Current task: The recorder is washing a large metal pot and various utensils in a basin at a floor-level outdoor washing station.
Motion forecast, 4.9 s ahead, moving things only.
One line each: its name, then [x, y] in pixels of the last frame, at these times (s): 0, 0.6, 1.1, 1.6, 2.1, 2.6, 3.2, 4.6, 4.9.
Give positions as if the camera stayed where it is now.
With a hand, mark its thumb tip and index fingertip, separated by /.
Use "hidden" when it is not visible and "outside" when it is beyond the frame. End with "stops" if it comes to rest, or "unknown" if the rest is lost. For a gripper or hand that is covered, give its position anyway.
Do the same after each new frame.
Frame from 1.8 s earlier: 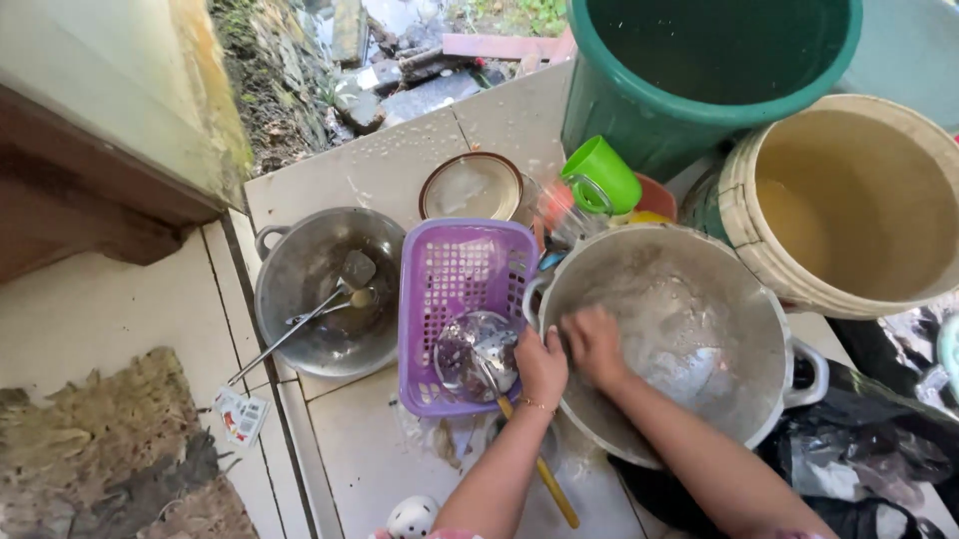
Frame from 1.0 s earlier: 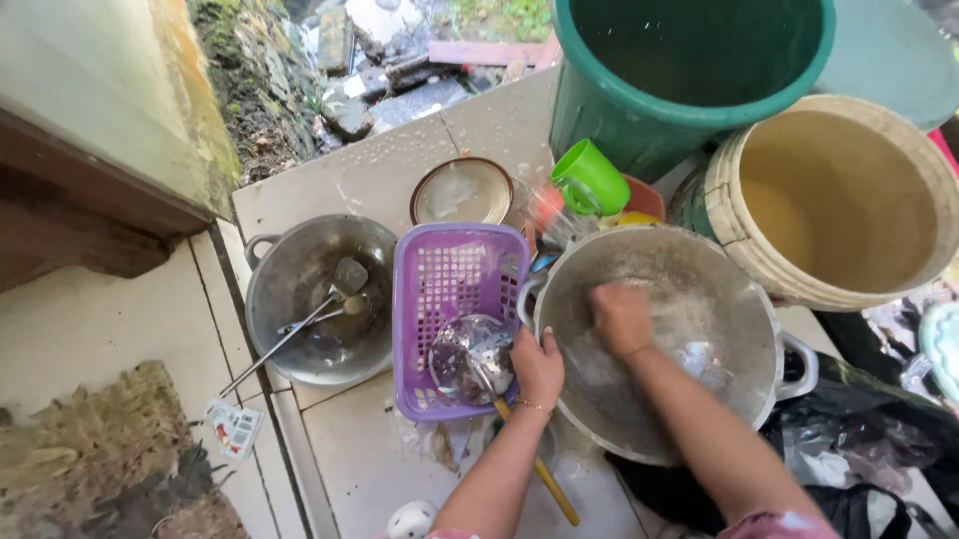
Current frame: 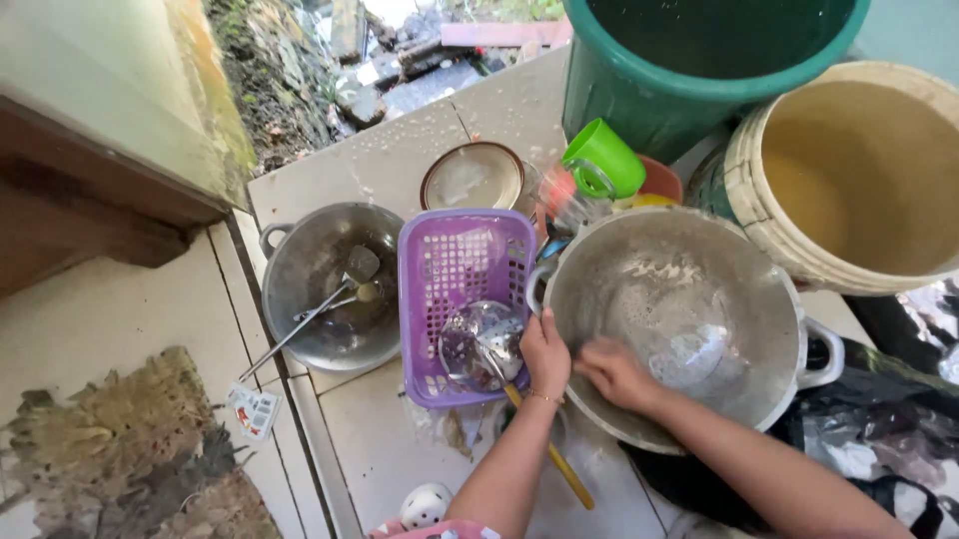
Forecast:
large metal wok: [674, 326] [677, 329] [680, 333] [677, 325] [678, 329] [686, 335] [663, 339] [680, 346] [685, 348]
steel wool scourer: [589, 359] [600, 269] [642, 245] [584, 271] [612, 256] [644, 304] [733, 317] [595, 318] [711, 282]
left hand: [547, 306]/[552, 313] [549, 303]/[552, 317] [549, 302]/[552, 314] [549, 301]/[551, 317] [549, 298]/[551, 311] [559, 296]/[554, 281] [500, 350]/[532, 353] [557, 332]/[549, 328] [557, 335]/[548, 331]
right hand: [577, 368]/[589, 368] [587, 269]/[586, 270] [621, 240]/[618, 239] [578, 268]/[578, 268] [613, 262]/[614, 262] [636, 294]/[636, 294] [730, 271]/[728, 277] [594, 328]/[585, 298] [683, 284]/[692, 251]

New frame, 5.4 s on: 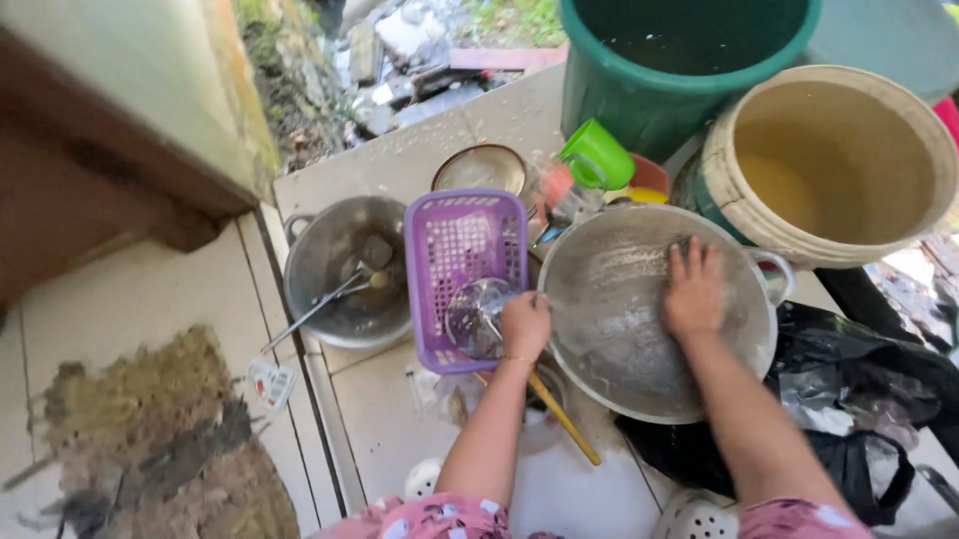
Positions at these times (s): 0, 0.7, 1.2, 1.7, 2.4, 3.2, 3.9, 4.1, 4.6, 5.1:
large metal wok: [656, 311] [666, 313] [662, 314] [658, 313] [657, 293] [660, 301] [669, 309] [667, 303] [644, 205] [671, 173]
steel wool scourer: [686, 252] [597, 270] [735, 273] [706, 291] [575, 276] [678, 262] [682, 273] [669, 284] [746, 245] [696, 272]
left hand: [547, 297]/[543, 299] [549, 292]/[543, 293] [550, 287]/[543, 287] [545, 285]/[539, 284] [542, 283]/[539, 283] [545, 282]/[540, 283] [547, 296]/[539, 289] [552, 317]/[553, 314] [517, 281]/[522, 260] [519, 278]/[513, 230]
right hand: [676, 280]/[675, 243] [586, 270]/[588, 243] [738, 294]/[720, 273] [686, 302]/[678, 273] [565, 275]/[570, 243] [655, 269]/[656, 236] [676, 277]/[677, 253] [662, 289]/[665, 261] [742, 258]/[754, 225] [702, 234]/[708, 227]

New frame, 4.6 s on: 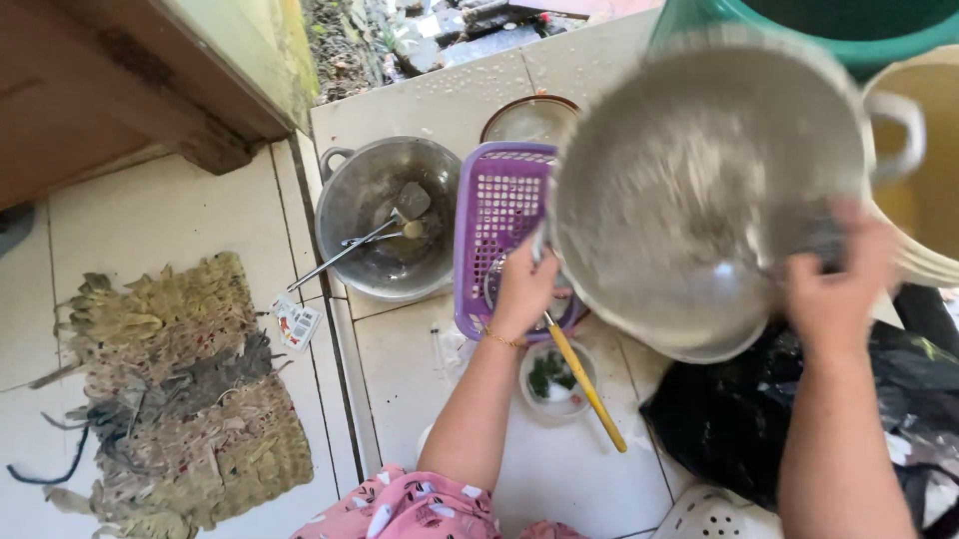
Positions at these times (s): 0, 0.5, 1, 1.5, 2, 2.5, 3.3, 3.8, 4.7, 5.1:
large metal wok: [707, 187] [735, 153] [818, 186] [725, 165] [655, 148] [720, 174] [665, 223] [546, 131] [534, 65] [590, 32]
deep metal pot with two handles: [390, 219] [390, 219] [390, 219] [390, 219] [390, 219] [390, 219] [390, 219] [390, 219] [337, 177] [263, 140]
long steel spatula: [363, 241] [363, 241] [363, 241] [363, 241] [363, 241] [363, 241] [363, 241] [363, 241] [301, 198] [210, 169]
steel wool scourer: [817, 243] [747, 266] [762, 274] [788, 278] [668, 301] [736, 201] [799, 248] [644, 243] [563, 197] [567, 159]
left hand: [555, 257]/[562, 235] [562, 254]/[562, 201] [599, 291]/[620, 242] [574, 262]/[570, 216] [575, 264]/[561, 226] [586, 285]/[574, 235] [564, 284]/[551, 235] [402, 236]/[401, 208] [342, 255]/[340, 247] [282, 241]/[273, 225]
right hand: [809, 256]/[832, 221] [762, 225]/[768, 218] [798, 228]/[812, 212] [813, 230]/[817, 217] [636, 303]/[651, 283] [707, 202]/[745, 163] [796, 249]/[817, 227] [629, 203]/[632, 170] [562, 157]/[582, 125] [582, 126]/[642, 118]

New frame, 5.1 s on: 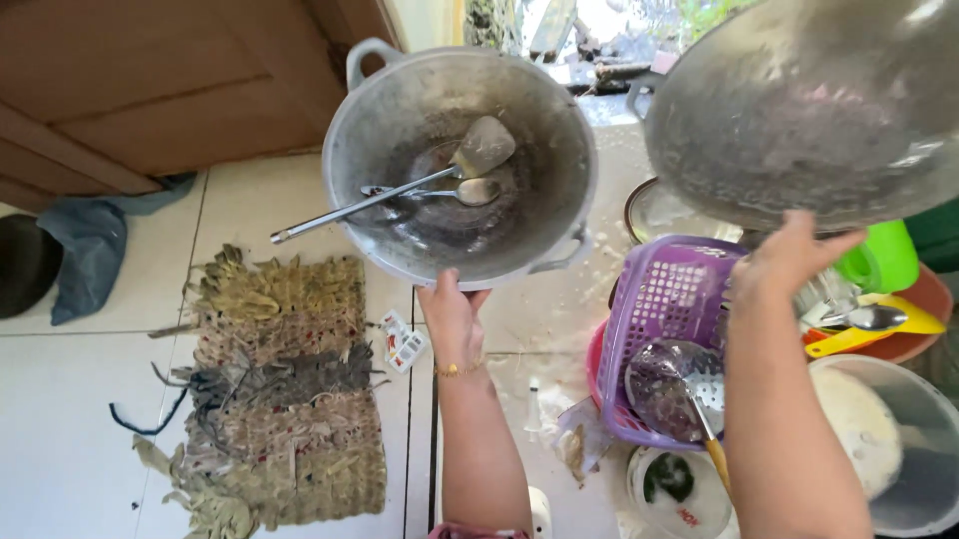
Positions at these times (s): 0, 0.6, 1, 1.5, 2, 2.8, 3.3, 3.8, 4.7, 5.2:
large metal wok: [809, 112] [594, 238] [495, 295] [535, 322] [527, 270] stops
deep metal pot with two handles: [460, 168] [537, 126] [513, 144] [555, 164] [774, 207] [927, 394] [958, 431] stops
long steel spatula: [408, 186] [479, 146] [464, 170] [502, 185] [685, 194] [850, 368] [883, 410] [920, 373] outside outside
steel wool scourer: [757, 244] [618, 281] [544, 301] [564, 347] [624, 441] hidden hidden outside outside outside
left hand: [453, 268]/[443, 248] [496, 250]/[486, 223] [478, 260]/[469, 234] [511, 277]/[505, 252] [668, 303]/[669, 286] [803, 462]/[800, 460] [949, 512]/[912, 511] [891, 380]/[861, 387] outside [938, 472]/[952, 473]
right hand: [792, 215]/[867, 220] [584, 235]/[615, 222] [539, 297]/[562, 278] [558, 322]/[575, 319] [617, 466]/[607, 417] [702, 455]/[711, 435] [795, 502]/[793, 502] outside outside outside

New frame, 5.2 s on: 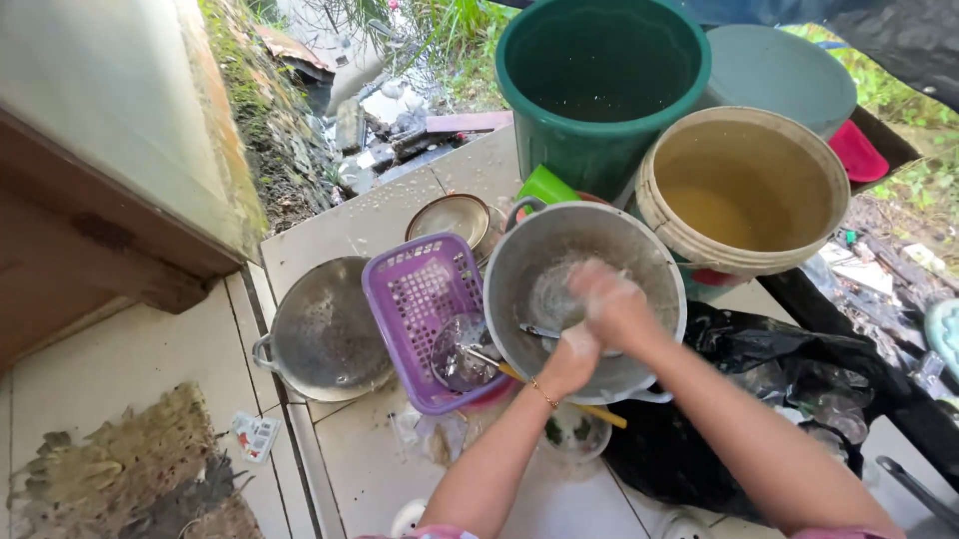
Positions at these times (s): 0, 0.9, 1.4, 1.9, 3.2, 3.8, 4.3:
long steel spatula: [603, 324] [573, 379] [577, 379] [575, 379] [557, 387] stops
steel wool scourer: [592, 284] [649, 244] [618, 283] [619, 287] [576, 283] [580, 287] [569, 277]
left hand: [603, 338]/[613, 334] [586, 318]/[585, 322] [588, 320]/[592, 327] [584, 323]/[588, 330] [573, 320]/[575, 321] [577, 319]/[575, 328] [564, 310]/[566, 322]
right hand: [584, 303]/[573, 286] [650, 238]/[656, 224] [612, 296]/[596, 276] [609, 296]/[600, 278] [581, 285]/[572, 265] [585, 280]/[584, 264] [577, 272]/[582, 261]

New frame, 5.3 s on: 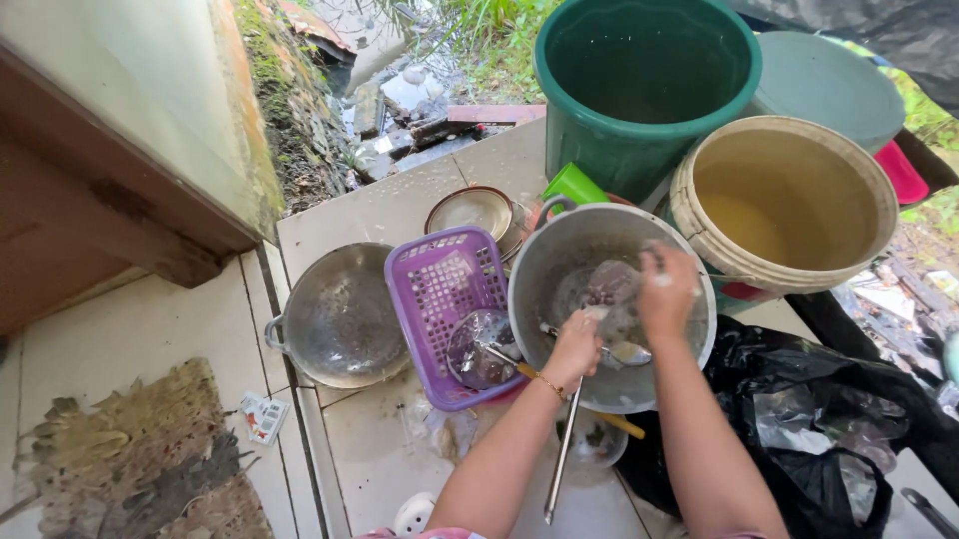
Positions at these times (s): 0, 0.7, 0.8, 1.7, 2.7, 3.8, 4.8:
long steel spatula: [580, 382] [573, 373] [560, 356] [610, 318] [581, 381] [575, 381] [456, 300]
steel wool scourer: [656, 266] [605, 298] [636, 306] [605, 287] [600, 298] [657, 249] [537, 326]
left hand: [596, 315]/[598, 325] [584, 299]/[590, 315] [564, 297]/[576, 305] [606, 338]/[611, 332] [586, 319]/[593, 323] [585, 325]/[593, 331] [400, 274]/[428, 283]
right hand: [633, 263]/[641, 248] [604, 313]/[589, 293] [633, 317]/[618, 301] [593, 283]/[594, 283] [596, 325]/[587, 307] [643, 247]/[643, 247] [525, 322]/[537, 321]

